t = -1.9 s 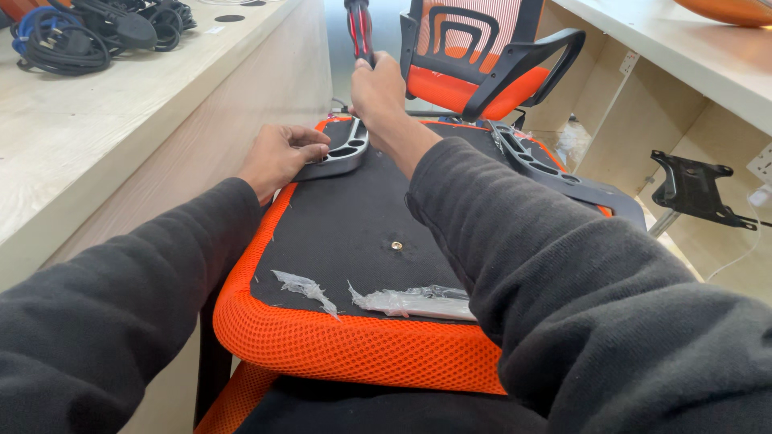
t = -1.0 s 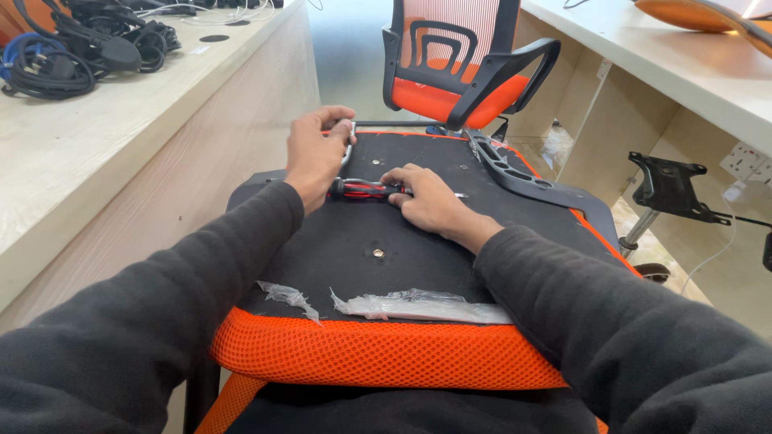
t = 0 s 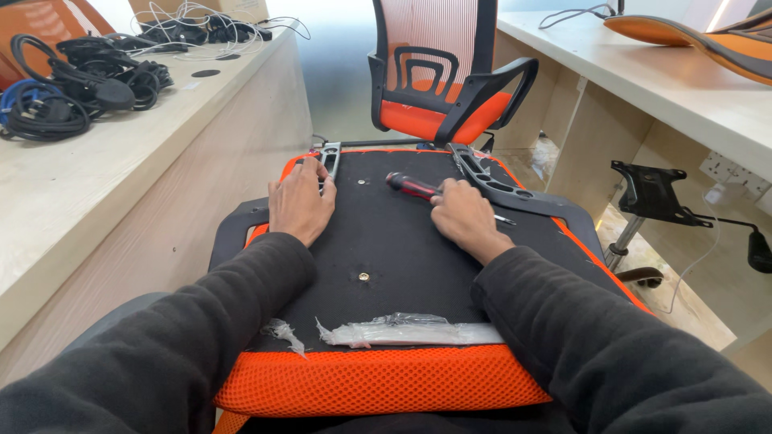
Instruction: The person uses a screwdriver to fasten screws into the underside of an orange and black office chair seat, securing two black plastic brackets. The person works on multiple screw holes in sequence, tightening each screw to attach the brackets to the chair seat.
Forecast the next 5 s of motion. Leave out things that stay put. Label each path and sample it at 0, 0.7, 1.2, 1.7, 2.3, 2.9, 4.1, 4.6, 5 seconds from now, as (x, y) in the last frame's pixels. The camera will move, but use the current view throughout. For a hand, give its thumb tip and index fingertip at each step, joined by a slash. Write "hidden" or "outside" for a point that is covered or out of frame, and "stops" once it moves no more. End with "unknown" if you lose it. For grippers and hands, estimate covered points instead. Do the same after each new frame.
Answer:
red and black screwdriver: (439, 197) (522, 167) (527, 176) (519, 153) (441, 90) (463, 107) (448, 113) stops
orange and black chair seat with armrest brackets: (398, 259) (409, 256) (409, 265) (415, 263) (424, 271) stops
left hand: (328, 182)/(320, 176) (325, 201)/(295, 202) (330, 209)/(301, 214) (360, 203)/(352, 191) (367, 177)/(373, 181) (424, 176)/(426, 178) (441, 185)/(443, 175) (444, 178)/(434, 180) (453, 182)/(443, 179)
right hand: (436, 197)/(445, 193) (517, 165)/(532, 172) (525, 174)/(544, 184) (514, 151)/(534, 159) (437, 85)/(439, 83) (457, 105)/(458, 106) (444, 114)/(441, 116) (434, 99)/(435, 107) (442, 100)/(438, 112)

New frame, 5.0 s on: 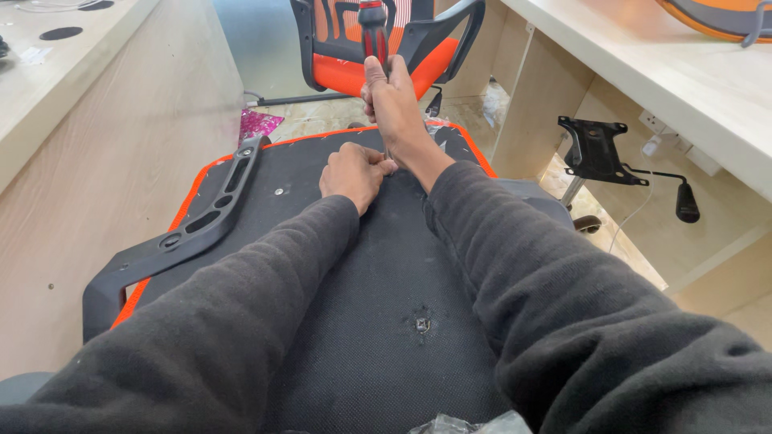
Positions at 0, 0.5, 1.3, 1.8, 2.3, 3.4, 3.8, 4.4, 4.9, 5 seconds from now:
red and black screwdriver: (379, 70) (382, 77) (368, 90) (372, 95) (377, 99) (393, 99) (383, 98) stops
left hand: (394, 164)/(383, 160) (392, 161)/(384, 156) (386, 167)/(382, 161) (384, 167)/(386, 161) (389, 171)/(388, 165) (399, 178)/(394, 170) stops
right hand: (371, 60)/(369, 76) (382, 71)/(376, 69) (376, 101)/(369, 94) (374, 107)/(367, 104) (382, 101)/(373, 110) (398, 106)/(387, 101) (379, 111)/(391, 105) (390, 103)/(383, 100) (380, 109)/(393, 102) (385, 105)/(382, 101)

